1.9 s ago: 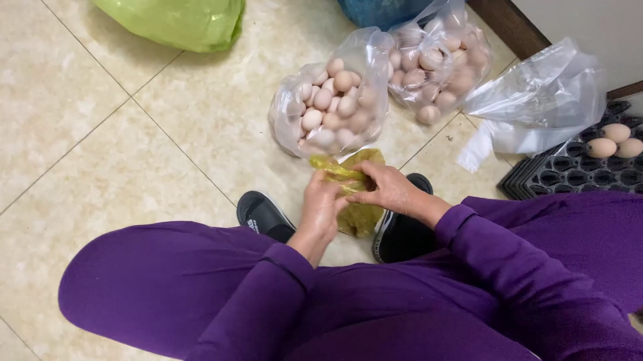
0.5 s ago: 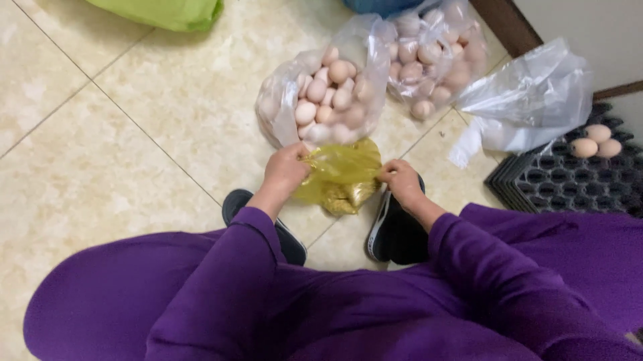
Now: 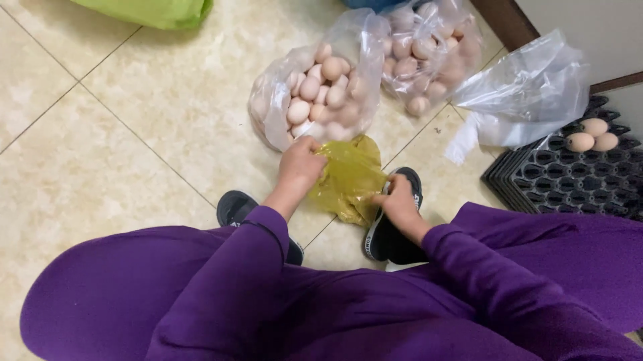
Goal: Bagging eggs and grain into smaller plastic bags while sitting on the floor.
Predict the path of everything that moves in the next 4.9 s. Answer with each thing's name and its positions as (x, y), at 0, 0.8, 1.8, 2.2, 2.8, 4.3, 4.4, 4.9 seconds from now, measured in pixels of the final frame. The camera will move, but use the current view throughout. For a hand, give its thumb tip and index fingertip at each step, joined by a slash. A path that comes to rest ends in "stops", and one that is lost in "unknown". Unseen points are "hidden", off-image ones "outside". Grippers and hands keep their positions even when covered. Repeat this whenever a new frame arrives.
yellow plastic bag: (349, 179) (345, 174) (308, 10) (360, 75) (359, 68) (312, 65) (314, 64) (320, 77)
left hand: (325, 161)/(324, 159) (317, 163)/(317, 154) outside (305, 51)/(303, 50) (305, 38)/(300, 36) (260, 67)/(264, 69) (258, 71)/(263, 72) (259, 65)/(264, 58)
right hand: (369, 199)/(389, 180) (372, 173)/(374, 155) (364, 15)/(369, 16) (411, 64)/(411, 57) (415, 60)/(415, 52) (358, 48)/(357, 41) (364, 31)/(361, 28) (378, 52)/(378, 47)

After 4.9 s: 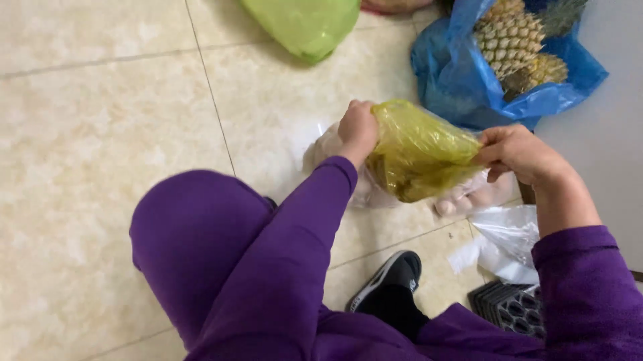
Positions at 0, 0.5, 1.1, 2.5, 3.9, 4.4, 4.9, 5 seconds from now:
yellow plastic bag: (417, 150) (426, 142) (423, 145) (393, 146) (392, 145) (394, 145) (403, 139) (409, 135)
left hand: (370, 114)/(376, 110) (376, 120)/(376, 110) (377, 122)/(383, 112) (378, 112)/(377, 119) (352, 110)/(336, 115) (358, 119)/(361, 120) (367, 117)/(370, 116) (365, 115)/(369, 113)
right hand: (478, 159)/(482, 156) (494, 138)/(493, 134) (489, 143)/(488, 142) (412, 142)/(412, 137) (432, 128)/(438, 131) (447, 132)/(452, 130) (405, 190)/(430, 179) (415, 182)/(420, 187)

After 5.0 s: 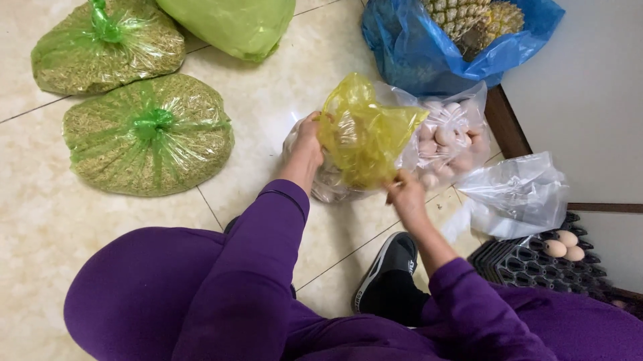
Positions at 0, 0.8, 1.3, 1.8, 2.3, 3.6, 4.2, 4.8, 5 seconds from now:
yellow plastic bag: (366, 130) (366, 127) (376, 128) (370, 132) (369, 135) (382, 140) (378, 141) (393, 134) (397, 132)
left hand: (317, 118)/(321, 116) (327, 138)/(321, 117) (332, 134)/(336, 126) (329, 135)/(336, 125) (324, 136)/(332, 126) (324, 129)/(333, 126) (327, 129)/(331, 127) (332, 125)/(341, 124) (332, 125)/(341, 117)
right hand: (381, 179)/(387, 182) (434, 148)/(440, 142) (456, 149)/(448, 150) (411, 143)/(406, 143) (442, 155)/(456, 129) (418, 149)/(426, 132) (431, 142)/(419, 129) (435, 127)/(428, 114) (445, 129)/(436, 107)

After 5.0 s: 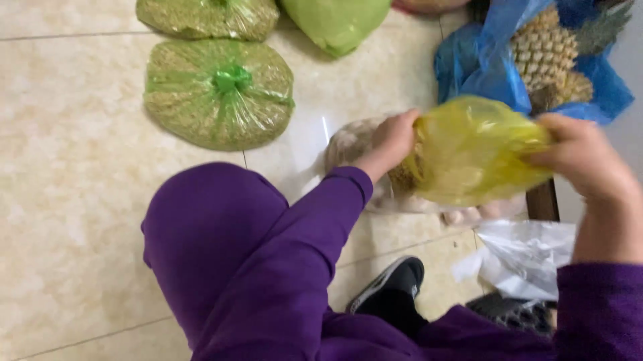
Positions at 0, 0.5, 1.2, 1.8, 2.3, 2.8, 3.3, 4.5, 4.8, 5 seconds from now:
yellow plastic bag: (475, 151) (468, 153) (501, 145) (509, 138) (498, 137) (485, 132) (573, 151) (480, 202) (491, 227) (507, 225)
left hand: (409, 125)/(419, 121) (412, 124)/(419, 120) (423, 125)/(432, 117) (425, 120)/(428, 115) (425, 127)/(431, 118) (426, 116)/(429, 113) (439, 115)/(441, 106) (459, 194)/(467, 182) (478, 200)/(482, 195) (500, 212)/(499, 209)
right hand: (530, 163)/(528, 138) (529, 169)/(532, 155) (563, 155)/(577, 141) (581, 151)/(595, 130) (567, 145)/(580, 118) (552, 152)/(551, 120) outside (469, 244)/(471, 224) (531, 260)/(551, 211) (513, 251)/(548, 231)

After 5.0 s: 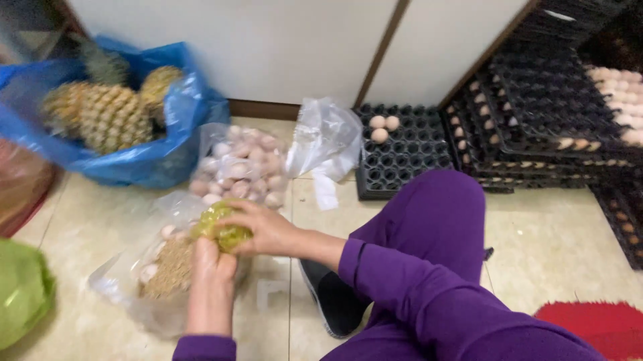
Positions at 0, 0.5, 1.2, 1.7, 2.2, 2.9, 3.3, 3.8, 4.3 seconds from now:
yellow plastic bag: (223, 225) (246, 203) (262, 160) (220, 123) stops
left hand: (215, 221)/(216, 213) (245, 193)/(244, 181) (246, 173)/(220, 176) outside outside outside outside outside outside
right hand: (228, 259)/(211, 222) (261, 190)/(248, 180) (267, 161)/(254, 150) (174, 220)/(164, 213) (170, 313)/(151, 321) (156, 322)/(134, 322) (106, 265)/(116, 252) outside outside

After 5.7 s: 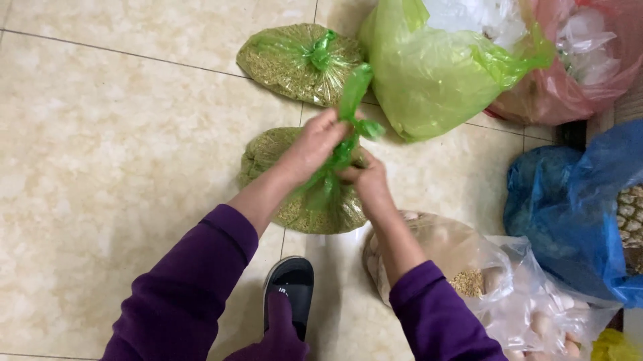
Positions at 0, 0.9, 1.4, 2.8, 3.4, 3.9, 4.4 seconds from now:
larger green bag of grain: (304, 182) (329, 171) (346, 167) (361, 168) (360, 162) (378, 159) (366, 167)
left hand: (359, 118)/(357, 133) (299, 72)/(310, 78) (320, 97)/(331, 99) (318, 86)/(338, 51) (298, 93)/(325, 68) (334, 75)/(357, 60) (322, 87)/(348, 68)
right hand: (333, 172)/(339, 161) (395, 144)/(404, 137) (445, 160)/(455, 150) (327, 153)/(307, 143) (344, 165)/(337, 148) (335, 153)/(335, 117) (344, 165)/(339, 160)

